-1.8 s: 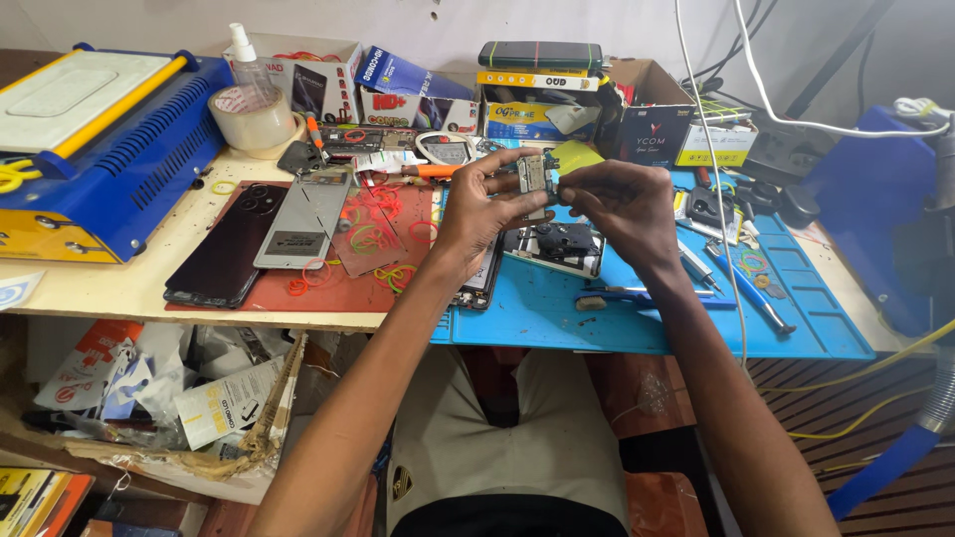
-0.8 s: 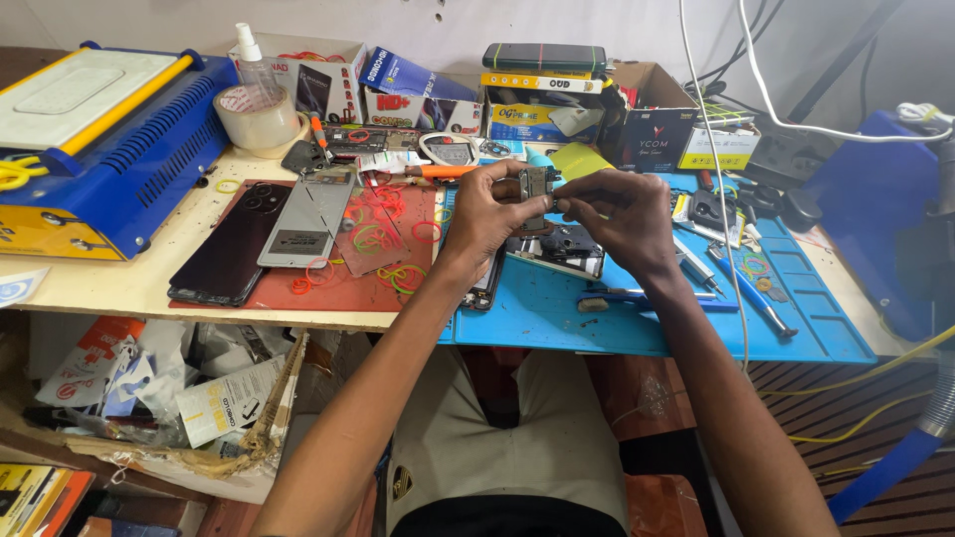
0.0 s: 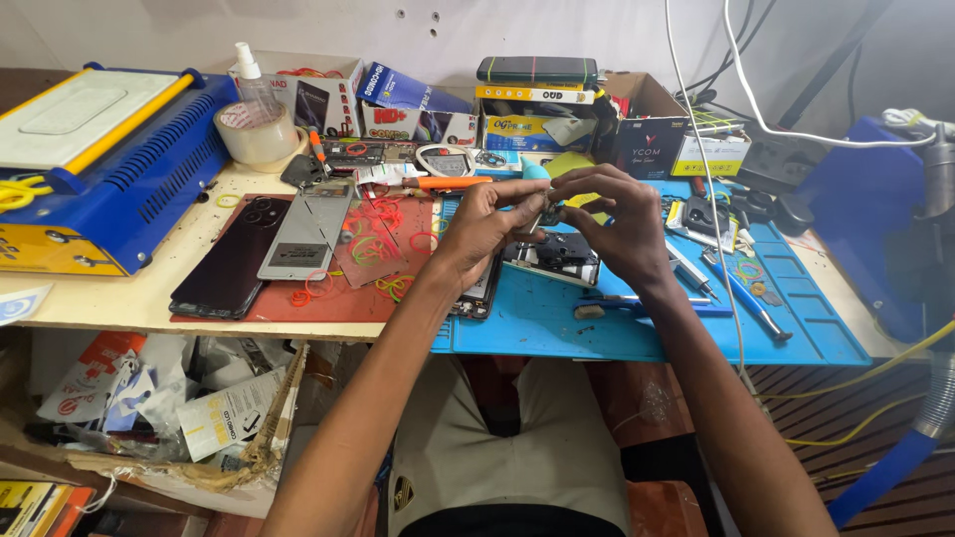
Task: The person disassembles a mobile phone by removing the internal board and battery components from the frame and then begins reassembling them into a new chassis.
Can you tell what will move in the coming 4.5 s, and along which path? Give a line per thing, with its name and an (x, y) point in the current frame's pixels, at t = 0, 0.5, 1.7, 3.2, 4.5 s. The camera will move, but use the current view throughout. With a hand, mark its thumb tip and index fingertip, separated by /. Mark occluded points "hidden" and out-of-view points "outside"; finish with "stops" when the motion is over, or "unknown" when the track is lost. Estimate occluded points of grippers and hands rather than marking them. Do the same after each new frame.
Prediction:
small phone circuit board: (543, 209) (559, 188) (553, 198) (500, 185) (515, 201)
black phone frame with battery: (477, 286) (476, 279) (467, 254) stops
left hand: (542, 195)/(553, 182) (517, 277)/(458, 207) (500, 237)/(453, 175) (504, 185)/(512, 171) (522, 192)/(510, 168)
right hand: (559, 211)/(552, 188) (576, 189)/(582, 178) (566, 198)/(565, 180) (555, 215)/(557, 204) (550, 201)/(547, 191)

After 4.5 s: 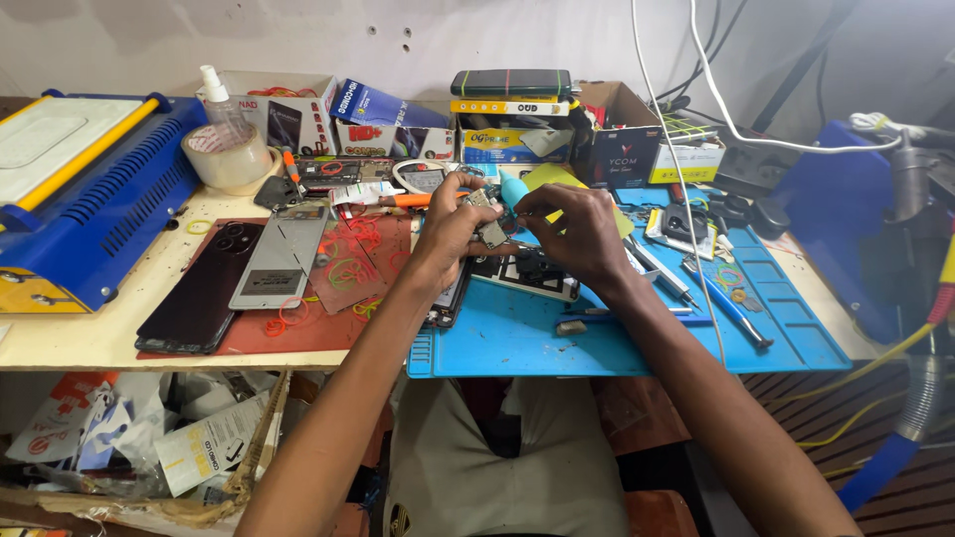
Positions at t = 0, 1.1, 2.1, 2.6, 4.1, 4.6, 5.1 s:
small phone circuit board: (489, 219) (496, 234) (491, 232) (495, 234) (505, 233) stops
left hand: (496, 209)/(484, 185) (499, 216)/(502, 210) (499, 211)/(500, 208) (501, 218)/(503, 207) (511, 222)/(507, 217) (507, 218)/(504, 211) (503, 217)/(498, 211)

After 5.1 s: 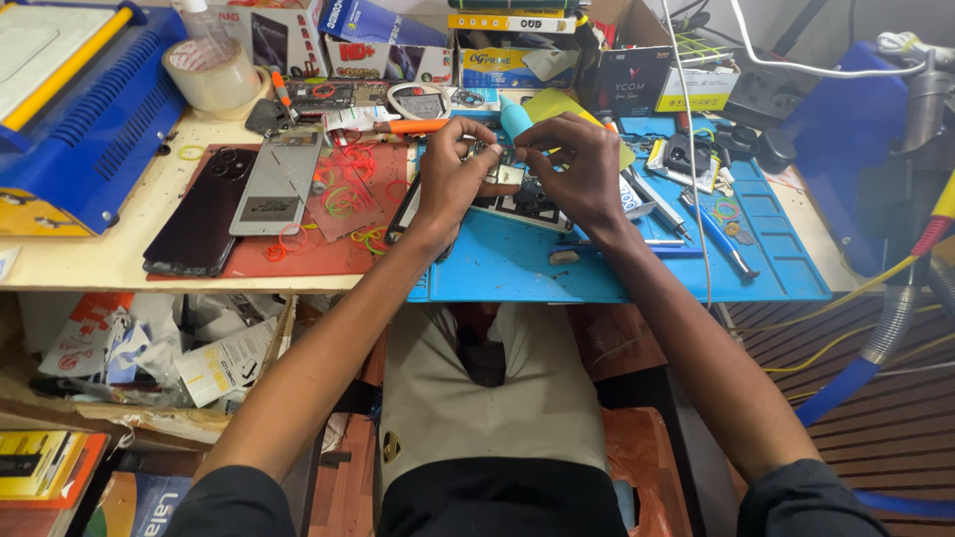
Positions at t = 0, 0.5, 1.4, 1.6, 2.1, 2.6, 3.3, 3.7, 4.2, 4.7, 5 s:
left hand: (496, 147)/(492, 140) (486, 150)/(487, 135) (503, 149)/(492, 139) (504, 149)/(493, 137) (496, 150)/(491, 140) (499, 151)/(489, 137) (502, 153)/(490, 139) (503, 152)/(489, 142) (503, 157)/(491, 140) (512, 169)/(503, 150) (503, 157)/(494, 129)
right hand: (524, 151)/(520, 137) (523, 151)/(523, 137) (520, 151)/(519, 136) (521, 153)/(520, 139) (519, 153)/(520, 139) (522, 147)/(522, 132) (517, 158)/(517, 145) (521, 161)/(517, 147) (514, 170)/(515, 154) (523, 139)/(529, 122) (583, 133)/(586, 28)

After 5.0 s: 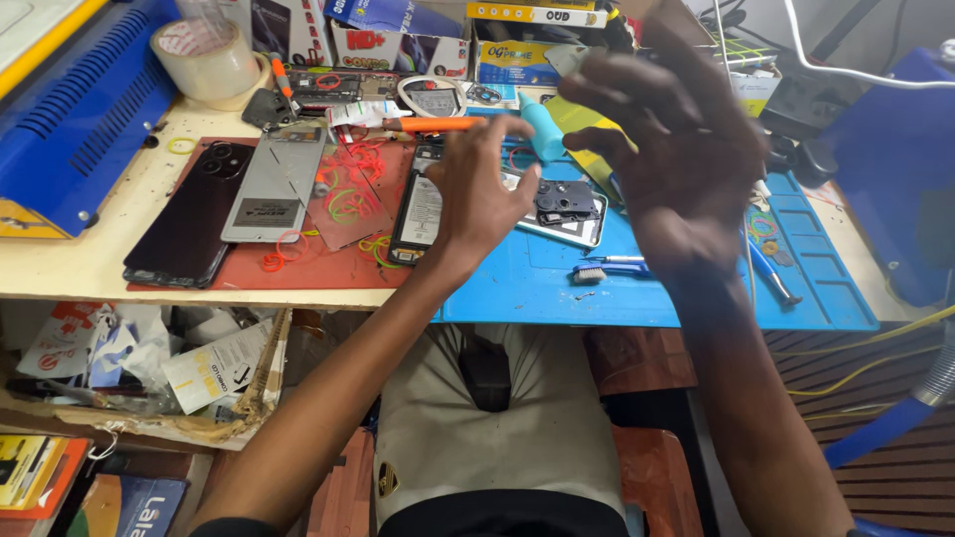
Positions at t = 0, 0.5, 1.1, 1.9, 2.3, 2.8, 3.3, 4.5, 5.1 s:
small phone circuit board: (518, 185) (501, 210) stops
left hand: (533, 166)/(526, 134) (517, 330)/(488, 296) (522, 463)/(509, 428) (501, 526)/(497, 497) (511, 515)/(511, 489) (509, 518)/(513, 496) (539, 527)/(545, 507) (595, 532)/(595, 491) (545, 124)/(520, 160)
right hand: (668, 163)/(668, 25) (689, 219)/(788, 138) (727, 227)/(822, 165) (726, 248)/(798, 198) (731, 250)/(796, 203) (752, 245)/(812, 207) (769, 245)/(818, 209) (865, 254)/(892, 253) (528, 179)/(540, 176)

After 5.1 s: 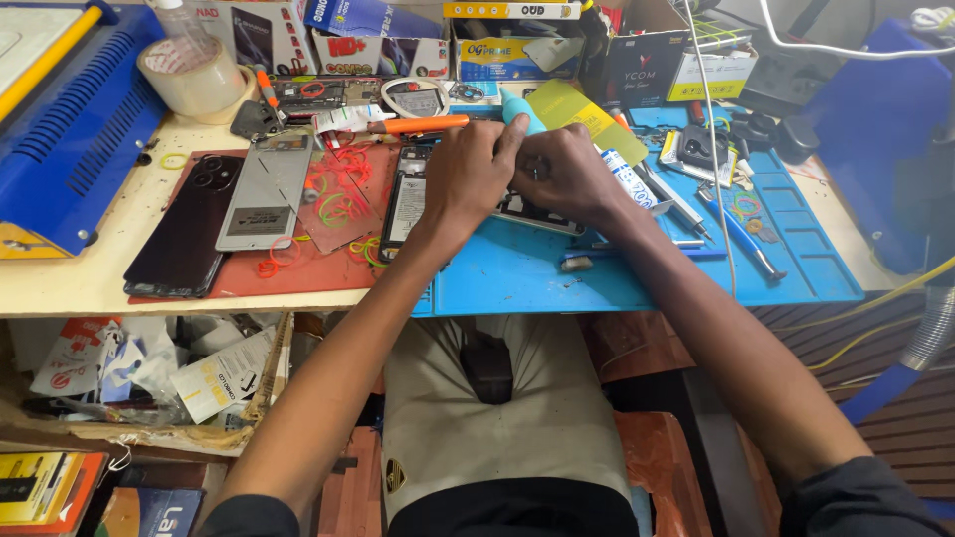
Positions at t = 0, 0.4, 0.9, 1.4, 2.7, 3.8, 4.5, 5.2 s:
small phone circuit board: (481, 199) (481, 199) (481, 199) (481, 199) (481, 199) (465, 183) (507, 101) (525, 92)
black phone frame with battery: (407, 204) (407, 204) (407, 204) (407, 204) (414, 205) (416, 188) (472, 172) (445, 127)
left hand: (525, 115)/(505, 152) (516, 119)/(511, 146) (521, 126)/(500, 162) (518, 125)/(500, 163) (450, 114)/(435, 126) (440, 169)/(398, 120) (502, 147)/(495, 103) (454, 88)/(467, 77)
right hand: (513, 170)/(525, 167) (520, 139)/(531, 153) (521, 139)/(530, 150) (520, 143)/(531, 159) (538, 148)/(525, 138) (496, 193)/(482, 157) (548, 102)/(554, 75) (571, 88)/(575, 70)

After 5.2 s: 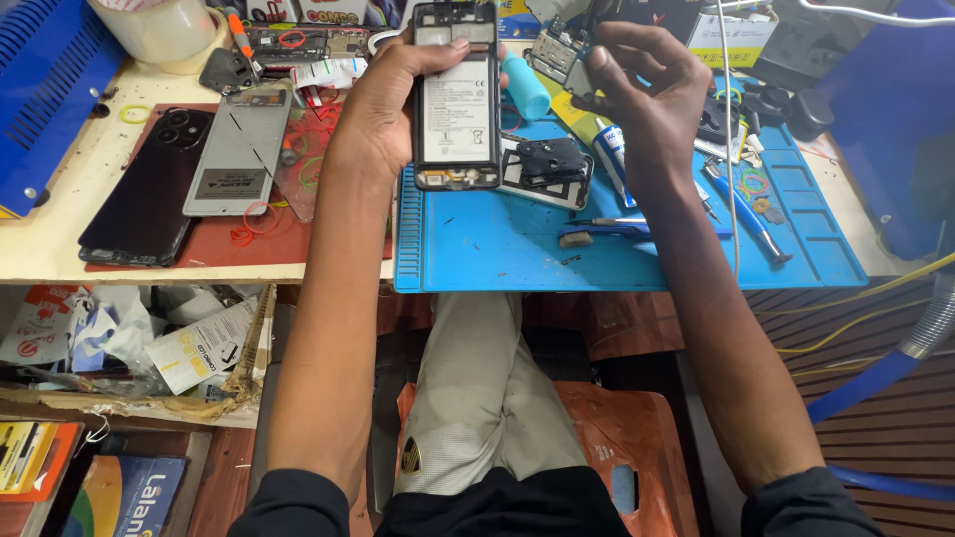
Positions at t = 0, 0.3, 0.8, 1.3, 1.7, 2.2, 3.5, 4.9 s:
small phone circuit board: (561, 60) (551, 74) (508, 208) (497, 203) (479, 212) stops
black phone frame with battery: (455, 98) (456, 111) (435, 140) (430, 131) (453, 131) (505, 158) (503, 140) (520, 105)
left hand: (461, 51)/(476, 39) (452, 37)/(479, 41) (443, 77)/(423, 64) (422, 69)/(405, 43) (430, 69)/(457, 59) (519, 111)/(512, 114) (459, 107)/(448, 79) (477, 122)/(471, 57)
right hand: (595, 56)/(599, 35) (578, 66)/(586, 46) (527, 191)/(521, 174) (502, 160)/(501, 151) (522, 107)/(525, 105) (525, 110)/(525, 103) (520, 137)/(513, 122) (525, 141)/(513, 143)

